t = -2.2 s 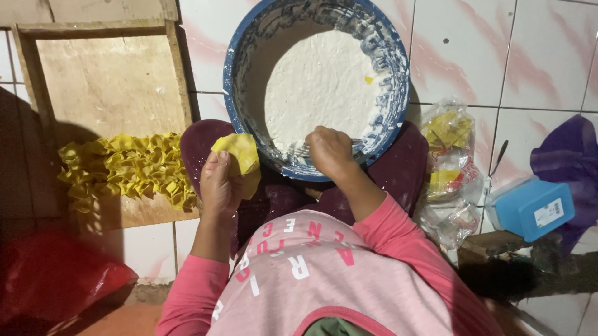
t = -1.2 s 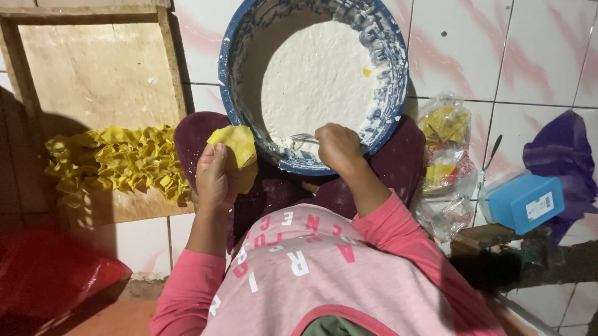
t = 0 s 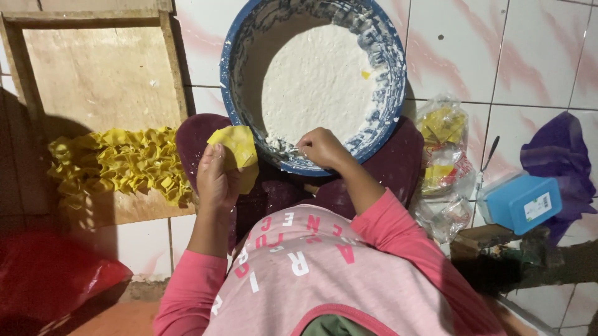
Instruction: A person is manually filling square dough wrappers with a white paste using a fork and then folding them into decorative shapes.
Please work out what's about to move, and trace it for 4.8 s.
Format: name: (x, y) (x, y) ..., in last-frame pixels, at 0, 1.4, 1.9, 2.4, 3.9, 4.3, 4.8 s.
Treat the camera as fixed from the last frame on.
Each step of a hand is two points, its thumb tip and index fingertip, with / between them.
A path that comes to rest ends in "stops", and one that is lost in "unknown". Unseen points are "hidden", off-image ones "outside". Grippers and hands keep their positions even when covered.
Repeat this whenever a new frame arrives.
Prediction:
metal fork: (293, 149) (295, 191) (284, 188) (291, 184) (306, 166) (311, 153) (289, 163)
yellow dough wrapper: (233, 147) (257, 158) (266, 167) (265, 181) (263, 178) (271, 176) (272, 170)
left hand: (218, 147)/(224, 138) (235, 152)/(253, 146) (255, 164)/(268, 180) (252, 156)/(271, 145) (254, 177)/(259, 167) (264, 176)/(265, 166) (268, 179)/(268, 162)
right hand: (302, 148)/(298, 149) (279, 178)/(274, 165) (281, 187)/(275, 172) (274, 181)/(272, 171) (281, 169)/(280, 156) (285, 165)/(283, 165) (275, 178)/(278, 163)

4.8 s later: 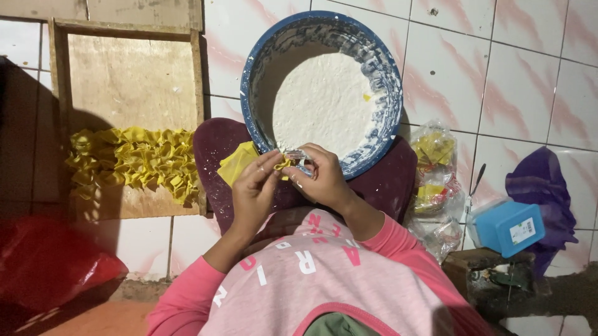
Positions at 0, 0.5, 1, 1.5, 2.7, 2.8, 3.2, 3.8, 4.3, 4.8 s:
metal fork: (299, 159) (289, 168) (305, 153) (298, 155) (306, 152) (301, 149) (301, 155) (301, 155) (302, 159) (273, 160)
yellow dough wrapper: (284, 163) (275, 171) (184, 181) (163, 199) hidden hidden hidden hidden hidden hidden
yellow dough wrapper: hidden hidden (244, 169) (244, 169) (246, 163) (246, 164) (240, 169) (243, 167) (246, 163) (262, 160)
left hand: (279, 171)/(282, 154) (279, 179)/(281, 153) (186, 185)/(182, 177) (164, 201)/(155, 203) (263, 190)/(260, 188) (264, 185)/(261, 183) (222, 168)/(221, 169) (227, 165)/(232, 154) (228, 162)/(236, 154) (237, 157)/(250, 149)
right hand: (286, 171)/(290, 158) (282, 170)/(282, 164) (303, 165)/(296, 154) (295, 168)/(292, 159) (321, 156)/(313, 152) (315, 150)/(308, 147) (315, 156)/(313, 157) (313, 158)/(309, 159) (314, 164)/(308, 160) (287, 166)/(284, 160)

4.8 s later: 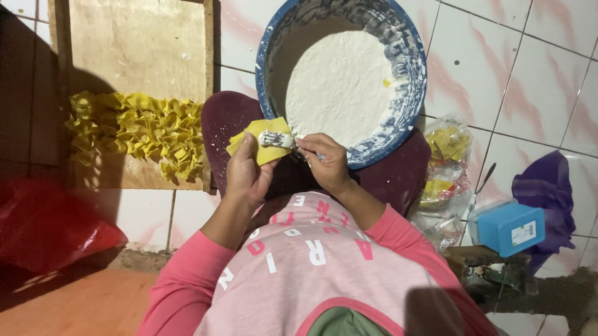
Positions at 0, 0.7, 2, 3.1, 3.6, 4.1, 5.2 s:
metal fork: (284, 141) (285, 159) (289, 163) (308, 138) (304, 152) (288, 147) (312, 126)
yellow dough wrapper: (271, 140) (273, 147) (282, 154) (287, 155) (289, 150) (285, 156) (147, 165)
left hand: (247, 134)/(260, 127) (252, 131)/(279, 132) (285, 156)/(285, 147) (281, 157)/(279, 146) (281, 158)/(285, 142) (288, 163)/(286, 150) (151, 168)/(145, 170)
right hand: (298, 149)/(296, 142) (289, 153)/(286, 149) (285, 162)/(283, 155) (299, 146)/(297, 149) (289, 155)/(293, 148) (293, 154)/(290, 153) (310, 135)/(313, 131)

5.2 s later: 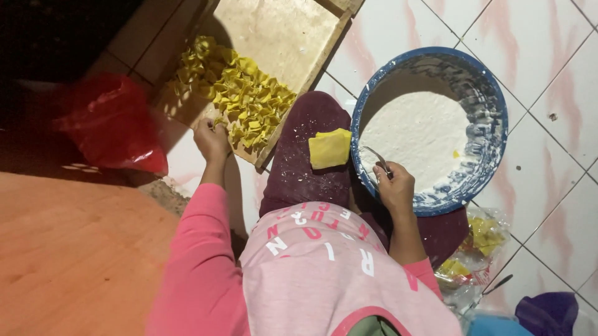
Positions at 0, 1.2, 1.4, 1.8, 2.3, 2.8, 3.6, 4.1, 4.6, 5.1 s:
metal fork: (380, 161) (380, 162) (381, 166) (383, 174) (377, 178) (375, 181) (356, 149) (352, 149) (353, 145) (347, 139)
yellow dough wrapper: (219, 122) (234, 122) hidden hidden hidden hidden hidden hidden hidden hidden
left hand: (220, 126)/(215, 126) (232, 129)/(226, 122) (285, 135)/(286, 138) (321, 168)/(322, 163) (318, 173)/(321, 167) (323, 165)/(323, 163) (339, 159)/(339, 160) (326, 148)/(328, 151) (326, 147)/(326, 152) (324, 155)/(330, 157)
right hand: (375, 167)/(378, 165) (382, 172)/(385, 167) (390, 177)/(387, 171) (394, 186)/(391, 179) (386, 191)/(384, 188) (384, 188)/(381, 189) (344, 164)/(354, 158) (341, 165)/(350, 158) (336, 159)/(348, 151) (333, 154)/(338, 154)

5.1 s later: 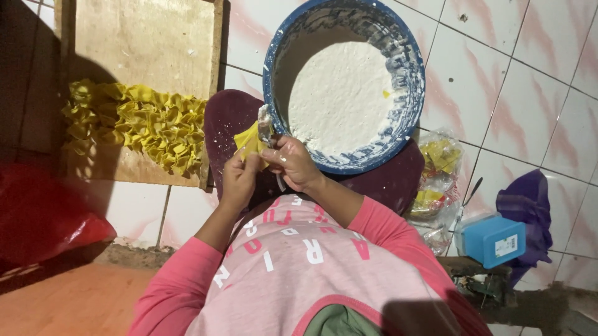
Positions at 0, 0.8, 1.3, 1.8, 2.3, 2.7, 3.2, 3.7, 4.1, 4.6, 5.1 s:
metal fork: (266, 129) (270, 129) (273, 132) (279, 135) (294, 144) (324, 140) (331, 131) (320, 127) (317, 136) (331, 141) (303, 168)
yellow dough wrapper: (249, 145) (230, 147) (184, 137) (266, 136) (277, 139) (245, 127) (236, 135) (248, 138) (286, 144) (268, 140) (294, 149)
left hand: (252, 153)/(260, 152) (205, 149)/(217, 146) (151, 137)/(168, 122) (240, 129)/(256, 126) (255, 126)/(270, 127) (222, 119)/(242, 113) (210, 126)/(228, 123) (225, 128)/(240, 126) (266, 125)/(278, 148) (244, 128)/(259, 134) (284, 134)/(307, 146)
right hand: (259, 150)/(265, 147) (264, 147)/(272, 149) (268, 147)/(274, 146) (295, 144)/(287, 134) (310, 152)/(308, 142) (340, 151)/(334, 143) (344, 142)/(340, 143) (333, 136)/(331, 138) (336, 145)/(332, 141) (341, 142)/(338, 134) (308, 169)/(308, 160)

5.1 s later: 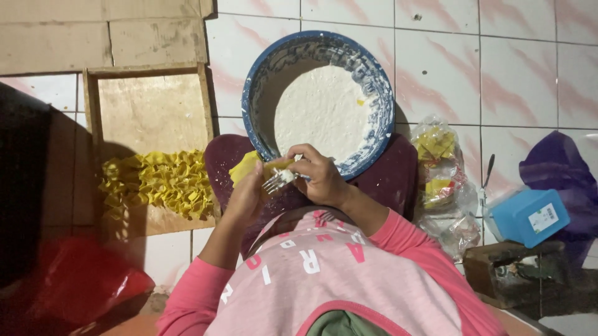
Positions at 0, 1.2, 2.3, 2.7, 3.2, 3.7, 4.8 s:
metal fork: (280, 179) (284, 182) (303, 159) (299, 167) (301, 169) (299, 165) (302, 161)
yellow dough wrapper: (275, 167) (280, 173) (288, 177) (288, 171) (296, 174) (234, 182) (167, 214)
left hand: (259, 155)/(287, 161) (287, 183)/(285, 171) (282, 179)/(282, 171) (285, 176)/(283, 167) (293, 181)/(294, 164) (238, 181)/(237, 175) (174, 213)/(162, 211)
right hand: (283, 179)/(285, 172) (287, 176)/(290, 177) (297, 171)/(300, 173) (285, 181)/(293, 171) (302, 178)/(302, 177) (299, 172)/(298, 173) (302, 170)/(302, 167)

